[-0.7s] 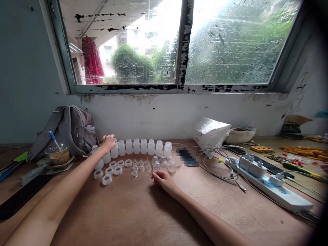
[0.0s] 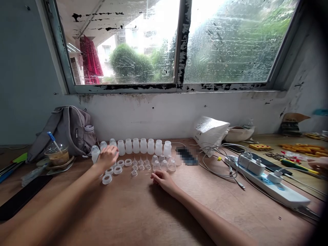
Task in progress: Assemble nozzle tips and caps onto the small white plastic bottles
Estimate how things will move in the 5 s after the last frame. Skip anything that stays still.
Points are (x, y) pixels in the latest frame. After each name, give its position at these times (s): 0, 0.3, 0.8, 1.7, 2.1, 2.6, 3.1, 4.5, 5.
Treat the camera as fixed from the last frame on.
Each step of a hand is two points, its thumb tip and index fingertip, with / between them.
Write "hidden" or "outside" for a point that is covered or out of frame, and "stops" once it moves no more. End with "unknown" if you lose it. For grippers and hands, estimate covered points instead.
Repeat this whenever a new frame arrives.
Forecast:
white plastic bottle: (121, 148) (121, 148) (121, 148) (121, 148) (121, 148) (121, 148) (121, 148) (135, 177) (135, 172)
white screw collar ring: (107, 179) (108, 177) (120, 170) (142, 178) (146, 176) (148, 177) (150, 176) (148, 165) (143, 170)
clear silicone nozzle tip: (134, 173) (134, 173) (139, 176) (144, 180) (146, 174) (148, 175) (150, 175) (151, 164) (147, 170)
left hand: (117, 154)/(117, 152) (113, 178)/(108, 179) (121, 171)/(120, 173) (146, 178)/(146, 173) (143, 171)/(144, 171) (146, 180)/(146, 177) (147, 185)/(149, 178) (139, 178)/(134, 165) (132, 175)/(135, 166)
right hand: (152, 174)/(152, 180) (143, 174)/(142, 175) (141, 178)/(141, 173) (152, 177)/(148, 175) (149, 177)/(148, 176) (150, 176)/(150, 173) (152, 176)/(150, 172) (153, 167)/(151, 164) (149, 172)/(148, 168)

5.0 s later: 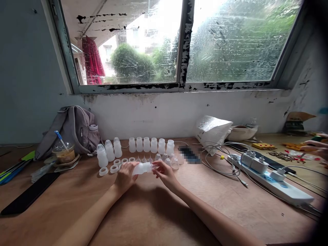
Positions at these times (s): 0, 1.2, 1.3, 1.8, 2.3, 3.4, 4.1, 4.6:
white plastic bottle: (140, 169) (142, 175) (142, 177) (145, 178) (136, 167) (138, 173) (138, 176) (149, 175)
white screw collar ring: (148, 167) (151, 172) (150, 174) (152, 174) (142, 163) (147, 169) (148, 173) (152, 165)
clear silicone nozzle tip: (152, 167) hidden hidden hidden (146, 161) (152, 167) hidden hidden
clear dome cap: hidden hidden hidden hidden (159, 165) (153, 166) (154, 171) (154, 159)
left hand: (136, 173)/(139, 164) (144, 181)/(146, 168) (145, 184)/(147, 170) (147, 184)/(149, 169) (140, 172)/(138, 163) (141, 173)/(141, 167) (142, 177)/(141, 171) (149, 175)/(151, 170)
right hand: (153, 169)/(153, 165) (155, 168)/(155, 167) (154, 172)/(152, 165) (153, 172)/(152, 171) (159, 162)/(159, 158) (158, 163)/(158, 164) (156, 170)/(154, 170) (160, 158)/(154, 164)

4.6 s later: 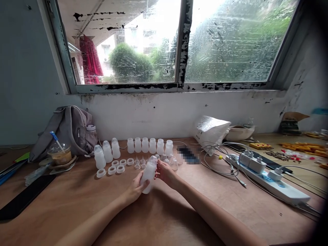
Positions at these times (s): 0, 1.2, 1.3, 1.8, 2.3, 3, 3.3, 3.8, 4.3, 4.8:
white plastic bottle: (148, 177) (128, 145) (126, 146) (125, 147) stops
white screw collar ring: (151, 167) (126, 139) (125, 140) stops
white screw collar ring: (101, 173) (101, 173) (101, 173) (101, 173) (106, 171) (113, 169) (140, 170) (140, 177) (141, 176) (145, 173)
clear silicone nozzle tip: hidden (145, 165) (145, 165) (145, 165) (145, 165) (142, 173) (141, 178) (141, 177) (141, 174) (146, 171)
clear dome cap: (153, 161) hidden hidden hidden (123, 137) stops
left hand: (148, 177)/(150, 172) (129, 136)/(125, 135) (128, 137)/(124, 135) (125, 139)/(123, 137) (118, 163)/(118, 162) (116, 170)/(115, 171) (142, 173)/(142, 167) (143, 181)/(146, 172) (141, 170)/(141, 174) (142, 170)/(145, 170)
right hand: (159, 159)/(153, 165) (154, 169)/(151, 170) (153, 169)/(151, 171) (153, 170)/(150, 172) (153, 170)/(152, 171) (145, 173)/(144, 171) (149, 174)/(143, 170) (151, 173)/(146, 170) (150, 177)/(144, 169) (150, 172)/(151, 171)

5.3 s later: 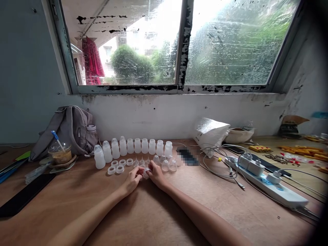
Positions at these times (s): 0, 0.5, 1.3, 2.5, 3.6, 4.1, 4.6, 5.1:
white plastic bottle: (130, 146) (131, 146) (138, 173) (140, 171) (139, 171) (140, 175) stops
white screw collar ring: (145, 174) (153, 166) (148, 164) (147, 167) (147, 168) (147, 172) stops
clear silicone nozzle tip: (146, 171) (153, 165) (148, 164) (150, 166) (151, 166) hidden hidden hidden
left hand: (141, 176)/(146, 172) (131, 144)/(130, 139) (136, 165)/(138, 163) (141, 175)/(142, 163) (140, 175)/(142, 163) (142, 181)/(143, 165) (144, 180)/(144, 166) (144, 179)/(143, 166)
right hand: (149, 171)/(150, 170) (154, 169)/(149, 164) (152, 162)/(148, 158) (151, 165)/(150, 163) (152, 164)/(156, 173) (147, 172)/(147, 169) (148, 168)/(149, 171) (148, 166)/(147, 169)

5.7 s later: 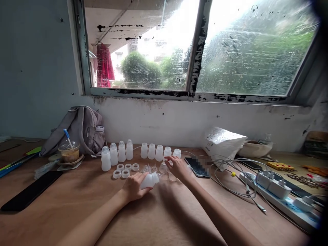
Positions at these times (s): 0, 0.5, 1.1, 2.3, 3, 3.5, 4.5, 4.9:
white plastic bottle: (148, 181) (149, 180) (150, 184) (151, 186) (159, 184) (153, 181) (138, 148) (137, 150)
white screw collar ring: (155, 178) (156, 177) (161, 181) (160, 184) (165, 176) (155, 172) (138, 142) (137, 144)
clear dome cap: (163, 167) (169, 156) (166, 180) (165, 183) (168, 172) (155, 167) hidden hidden
left hand: (151, 188)/(150, 173) (152, 188)/(151, 174) (153, 191)/(153, 177) (156, 196)/(156, 180) (160, 195)/(161, 178) (159, 198)/(155, 176) (142, 139)/(140, 136) (140, 142)/(139, 139)
right hand: (165, 161)/(164, 159) (174, 164)/(175, 155) (170, 180)/(167, 175) (168, 182)/(167, 179) (165, 184)/(164, 175) (163, 186)/(161, 177) (163, 192)/(160, 182) (163, 194)/(160, 184)

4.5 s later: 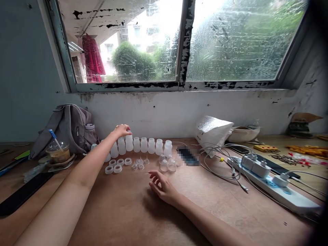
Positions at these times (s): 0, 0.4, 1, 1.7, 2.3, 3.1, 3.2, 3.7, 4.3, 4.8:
white screw collar ring: (117, 169) (117, 169) (117, 169) (119, 169) (123, 169) (125, 171) (125, 170) (127, 171) (140, 174) (141, 176)
clear silicone nozzle tip: (141, 166) (141, 166) (141, 166) (134, 167) (134, 167) (134, 166) (134, 166) (134, 166) (145, 173) (143, 176)
left hand: (132, 134)/(130, 131) (131, 137)/(130, 134) (130, 143)/(129, 142) (121, 169)/(121, 168) (125, 172)/(124, 170) (126, 174)/(126, 171) (126, 174)/(126, 172) (126, 174)/(127, 166) (143, 176)/(142, 168) (143, 180)/(143, 174)
right hand: (151, 183)/(149, 174) (151, 185)/(148, 176) (151, 184)/(148, 177) (136, 167)/(136, 166) (137, 165)/(135, 165) (136, 162)/(134, 159) (137, 162)/(134, 156) (138, 168)/(139, 167) (149, 171)/(145, 168) (148, 172)/(144, 170)

